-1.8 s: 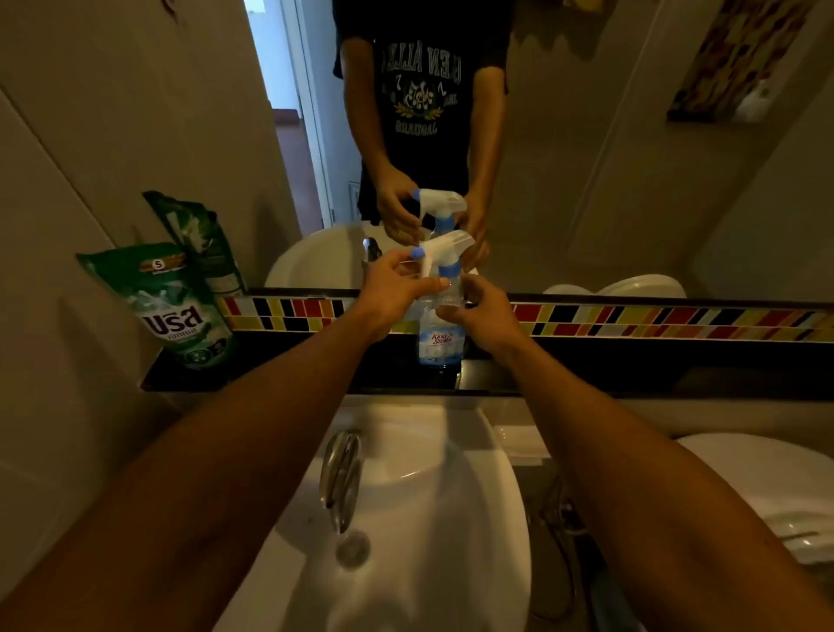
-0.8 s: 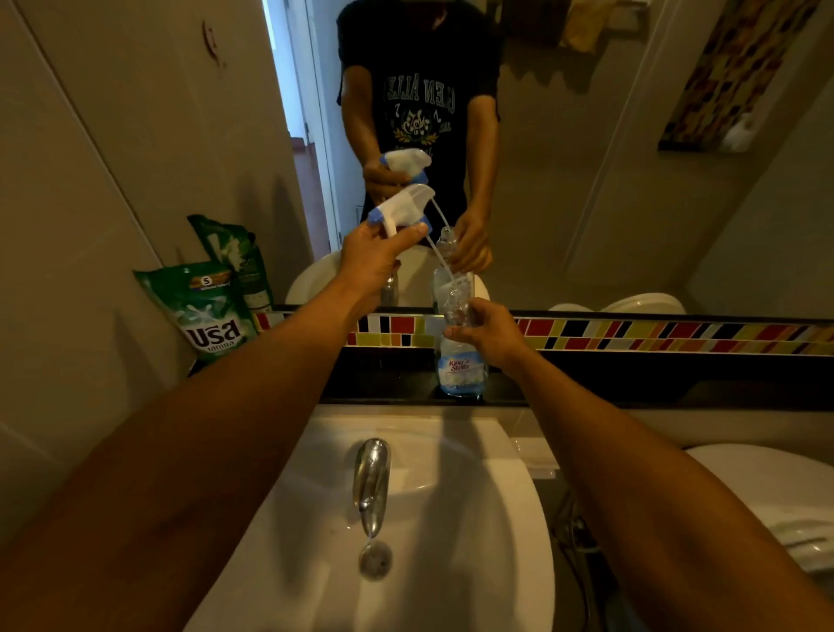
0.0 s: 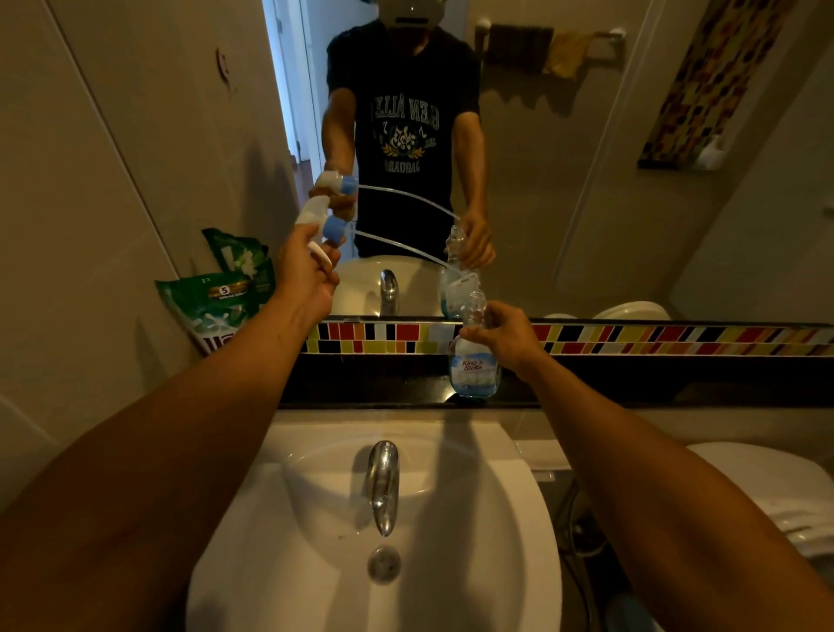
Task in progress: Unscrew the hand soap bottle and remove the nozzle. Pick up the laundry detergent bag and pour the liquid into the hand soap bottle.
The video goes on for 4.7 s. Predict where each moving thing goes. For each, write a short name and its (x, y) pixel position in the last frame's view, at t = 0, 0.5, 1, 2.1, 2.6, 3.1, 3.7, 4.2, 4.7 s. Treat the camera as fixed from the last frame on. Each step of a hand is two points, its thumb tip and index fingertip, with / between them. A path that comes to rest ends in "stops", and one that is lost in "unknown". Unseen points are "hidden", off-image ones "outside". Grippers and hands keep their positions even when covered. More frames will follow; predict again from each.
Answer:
clear spray bottle with blue label: (474, 357) (459, 359) (439, 354) (440, 341) stops
white and blue spray nozzle with tube: (318, 220) (341, 311) (357, 360) (364, 368) (364, 368) (364, 368) (364, 368) hidden hidden
green laundry detergent pouch: (211, 310) (211, 310) (211, 310) (211, 310) (211, 310) (221, 328) (241, 330) (311, 310) (378, 319)
left hand: (321, 226)/(330, 229) (339, 310)/(343, 312) (352, 370)/(352, 372) (320, 372)/(324, 372) (203, 348)/(196, 335) (185, 319)/(164, 293) (196, 327)/(191, 300) (266, 289)/(264, 245) (343, 288)/(342, 247)
right hand: (462, 329)/(468, 316) (454, 338)/(458, 321) (434, 335)/(437, 318) (407, 351)/(411, 338) (296, 335)/(299, 312) (259, 326)/(255, 314) (278, 323)/(269, 324) (350, 310)/(340, 309) (416, 322)/(415, 302)

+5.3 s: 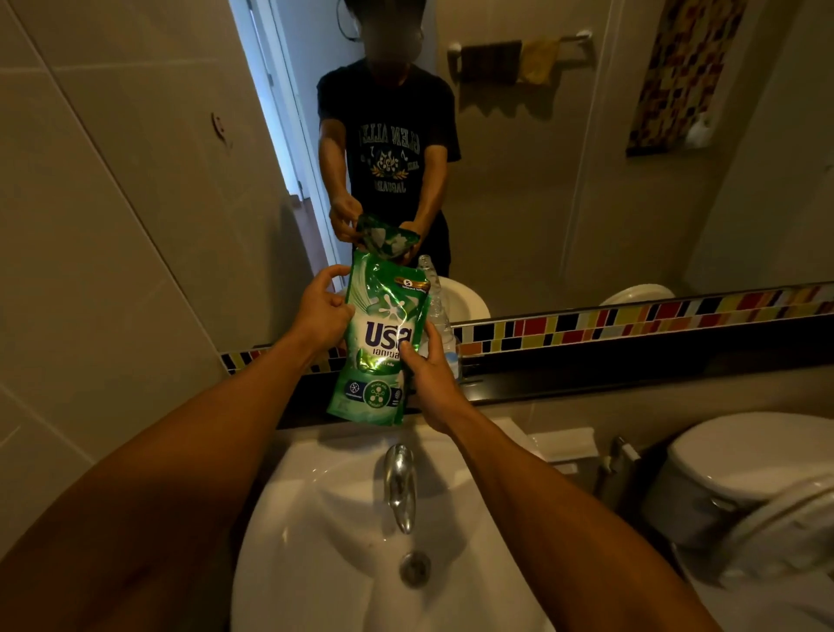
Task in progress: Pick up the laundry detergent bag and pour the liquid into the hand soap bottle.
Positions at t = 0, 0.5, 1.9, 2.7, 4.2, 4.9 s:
green laundry detergent pouch: (380, 337) (380, 332) (379, 326) (375, 327) (372, 323) (370, 321)
left hand: (351, 312)/(352, 275) (360, 305)/(360, 266) (369, 292)/(372, 255) (364, 289)/(371, 253) (362, 284)/(371, 250) (359, 282)/(371, 249)

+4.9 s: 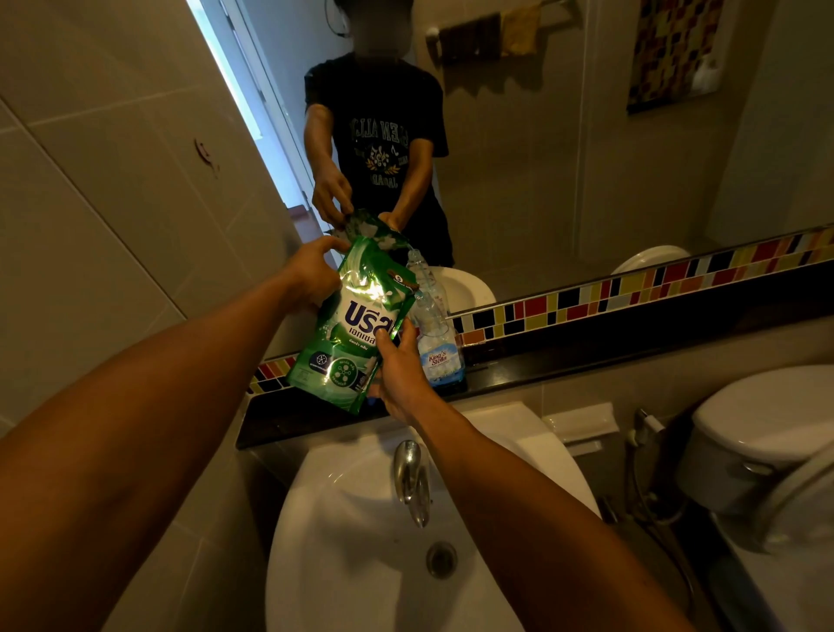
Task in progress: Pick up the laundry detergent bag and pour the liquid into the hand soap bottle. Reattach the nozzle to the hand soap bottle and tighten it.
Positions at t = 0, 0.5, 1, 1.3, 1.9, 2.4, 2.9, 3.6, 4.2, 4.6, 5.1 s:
green laundry detergent pouch: (357, 323) (358, 321) (357, 320) (355, 321) (362, 328) (374, 337) (361, 350) (238, 376) (222, 370) (226, 364) (226, 364)
left hand: (339, 287)/(349, 252) (344, 284)/(351, 249) (339, 283)/(351, 249) (341, 282)/(350, 249) (346, 291)/(349, 259) (344, 316)/(348, 301) (336, 344)/(336, 331) (224, 387)/(219, 377) (210, 389)/(206, 378) (231, 405)/(206, 408) (347, 397)/(323, 384)
right hand: (377, 335)/(391, 314) (377, 333)/(390, 312) (375, 331)/(387, 312) (375, 332)/(386, 313) (380, 339)/(398, 317) (405, 334)/(407, 334) (408, 333)/(403, 337) (297, 354)/(286, 355) (276, 353)/(266, 355) (288, 361)/(290, 354) (380, 380)/(398, 363)

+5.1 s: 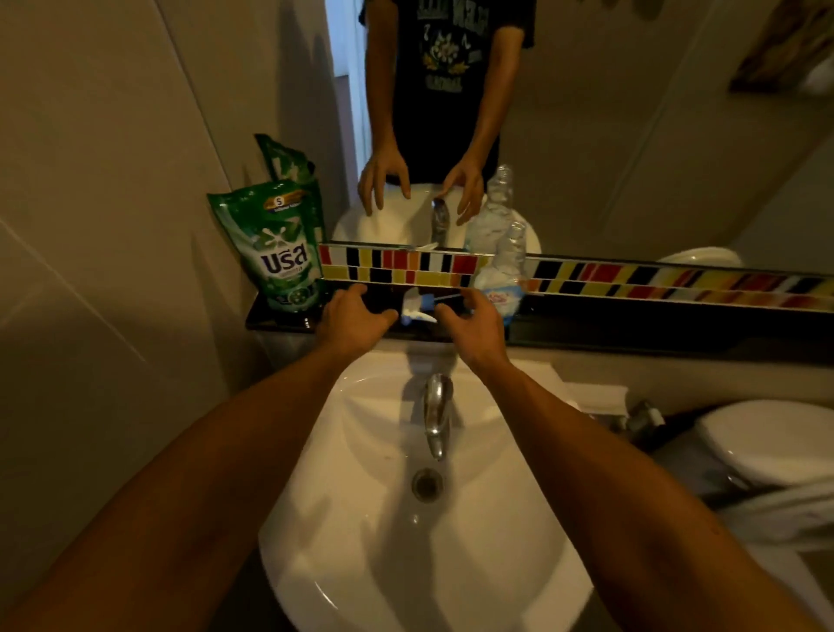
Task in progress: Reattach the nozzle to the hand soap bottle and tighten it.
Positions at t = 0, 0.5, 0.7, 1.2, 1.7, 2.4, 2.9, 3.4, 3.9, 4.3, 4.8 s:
clear spray bottle with blue label: (503, 278) (503, 278) (498, 282) (497, 283) (516, 290) (566, 300) (549, 301) (512, 303) (491, 305) (497, 305) (503, 301)
white and blue spray nozzle with tube: (416, 305) (422, 300) (420, 303) (413, 307) (375, 230) (363, 128) (419, 105) (472, 155) (464, 155) (473, 150) (475, 147)
left hand: (395, 311)/(366, 289) (442, 303)/(425, 280) (439, 303)/(422, 279) (425, 311)/(416, 292) (398, 229)/(368, 218) (383, 130)/(356, 107) (442, 126)/(425, 80) (490, 179)/(489, 131) (496, 197)/(478, 137) (499, 193)/(488, 125) (504, 187)/(489, 124)
right hand: (439, 304)/(458, 291) (507, 297)/(541, 265) (493, 285)/(518, 244) (497, 268)/(504, 246) (514, 267)/(523, 248) (554, 267)/(562, 242) (529, 273)/(534, 235) (494, 264)/(498, 219) (475, 258)/(484, 216) (484, 253)/(492, 211) (489, 252)/(497, 207)

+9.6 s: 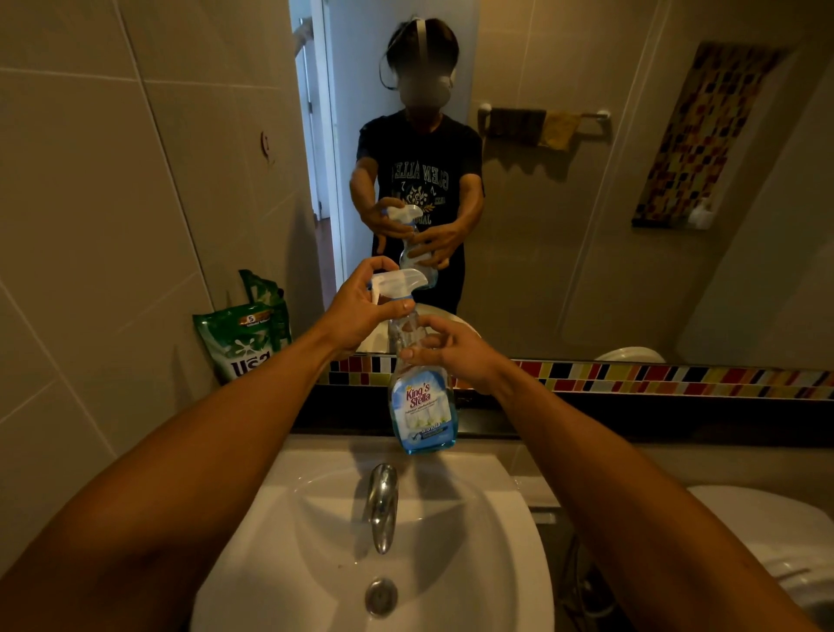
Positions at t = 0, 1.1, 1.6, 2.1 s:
clear spray bottle with blue label: (420, 394) (448, 385) (460, 378) (459, 376)
white and blue spray nozzle with tube: (399, 284) (461, 322) stops
left hand: (412, 304)/(400, 269) (427, 388)/(428, 379) (454, 386)/(451, 371) (458, 385)/(450, 366)
right hand: (407, 357)/(403, 329) (445, 368)/(447, 343) (460, 363)/(462, 338) (462, 364)/(465, 343)

